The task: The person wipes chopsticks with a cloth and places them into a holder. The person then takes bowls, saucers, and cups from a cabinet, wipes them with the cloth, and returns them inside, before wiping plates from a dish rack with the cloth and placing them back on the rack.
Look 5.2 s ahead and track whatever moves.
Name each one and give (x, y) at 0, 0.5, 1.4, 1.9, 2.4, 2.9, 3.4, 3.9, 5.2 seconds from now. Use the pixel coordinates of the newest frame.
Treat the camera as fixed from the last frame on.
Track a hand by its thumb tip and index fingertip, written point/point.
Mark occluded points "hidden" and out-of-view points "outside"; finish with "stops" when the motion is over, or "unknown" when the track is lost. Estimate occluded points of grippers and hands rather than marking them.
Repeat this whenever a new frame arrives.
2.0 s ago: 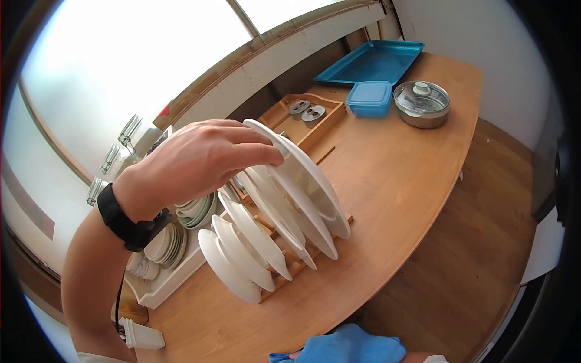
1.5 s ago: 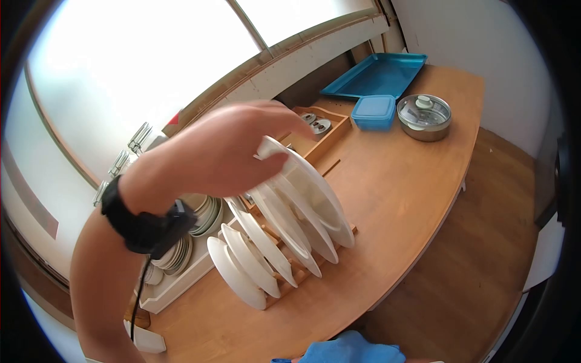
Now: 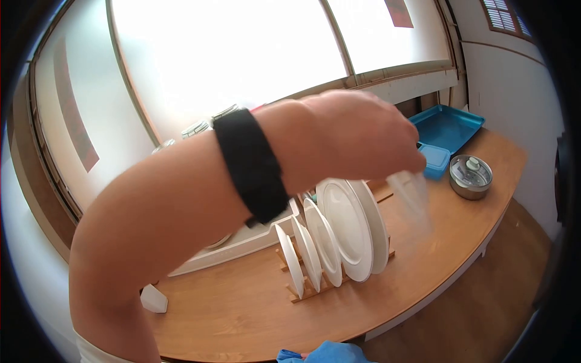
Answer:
large white plate: (410, 195) (181, 110) (190, 310) (183, 303) (180, 315) (168, 328) (161, 306) (165, 303) (172, 324)
blue cloth: (334, 354) outside (161, 313) (180, 310) (160, 293) (159, 310) (164, 313) (150, 295) (182, 324)
left hand: (386, 159)/(402, 163) (148, 184)/(146, 157) (176, 333)/(186, 326) (175, 332)/(187, 327) (165, 331)/(176, 325) (157, 335)/(168, 329) (147, 328)/(158, 322) (139, 324)/(146, 315) (141, 345)/(148, 326)
right hand: outside outside (165, 333)/(162, 323) (184, 327)/(170, 309) (168, 319)/(159, 304) (161, 305)/(147, 283) (171, 340)/(155, 330) (157, 320)/(141, 311) (183, 317)/(185, 295)

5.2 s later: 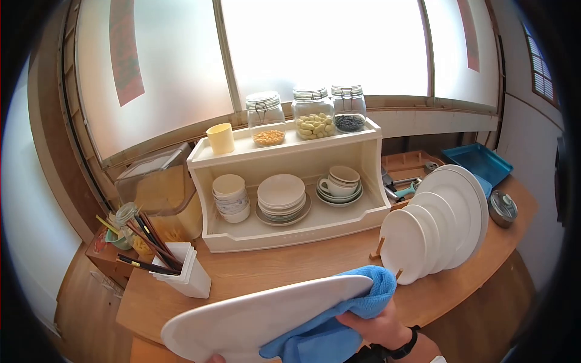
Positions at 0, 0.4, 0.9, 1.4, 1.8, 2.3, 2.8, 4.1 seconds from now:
large white plate: (263, 322) (267, 299) (281, 303) (297, 278) (291, 310) (290, 324) (268, 280) (290, 283)
blue cloth: (336, 322) (354, 339) (369, 310) (380, 299) (384, 285) (396, 289) (359, 325) (377, 311)
left hand: (211, 358)/(213, 326) (204, 353)/(229, 320) (210, 342)/(222, 312) (235, 342)/(251, 319) (231, 339)/(245, 319) (232, 355)/(245, 329) (210, 335)/(234, 315) (240, 337)/(240, 310)
right hand: (342, 312)/(340, 283) (340, 328)/(341, 306) (354, 320)/(351, 304) (356, 321)/(349, 309) (351, 326)/(355, 304) (393, 328)/(399, 300) (347, 341)/(342, 327) (378, 309)/(370, 289)

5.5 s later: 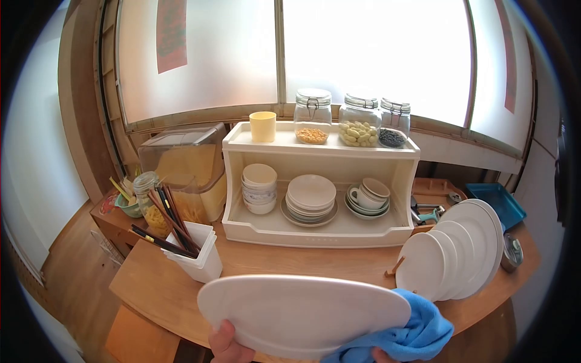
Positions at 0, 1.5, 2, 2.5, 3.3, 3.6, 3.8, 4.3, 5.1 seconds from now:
large white plate: (302, 315) (298, 294) (286, 295) (299, 294) (251, 279) (278, 288) (264, 289) (231, 274) (391, 319)
blue cloth: (409, 334) (402, 311) (394, 298) (246, 316) (299, 296) (254, 304) (311, 265) (331, 320) (331, 320)
left hand: (222, 320)/(240, 297) (193, 330)/(219, 307) (211, 317)/(235, 297) (217, 324)/(245, 305) (193, 320)/(218, 299) (209, 327)/(235, 310) (202, 326)/(222, 307) (159, 316)/(177, 291) (311, 343)/(321, 319)
right hand: (380, 317)/(377, 304) (379, 312)/(383, 293) (368, 306)/(378, 286) (288, 320)/(274, 298) (303, 309)/(291, 291) (285, 316)/(277, 306) (323, 274)/(320, 267) (332, 324)/(335, 291) (463, 325)/(452, 307)

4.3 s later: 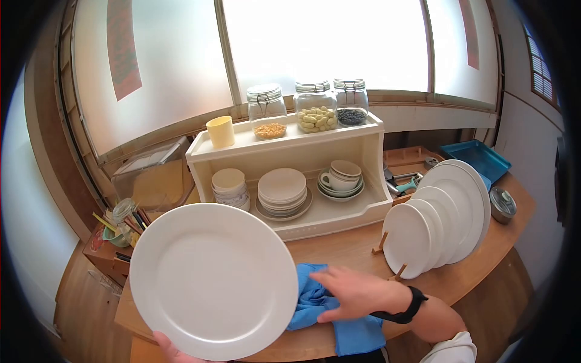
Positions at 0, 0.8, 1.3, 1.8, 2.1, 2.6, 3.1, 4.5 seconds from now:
large white plate: (213, 281) (383, 297) (549, 216) (527, 195) (527, 187) (520, 191) (505, 201) (484, 199)
left hand: (155, 333)/(168, 307) (305, 335)/(313, 310) (356, 327)/(360, 309) (359, 325)/(361, 314) (358, 325)/(360, 314) (361, 324)/(362, 314) (358, 324)/(359, 315) (365, 330)/(368, 321)
right hand: (324, 313)/(320, 279) (463, 290)/(447, 273) unknown

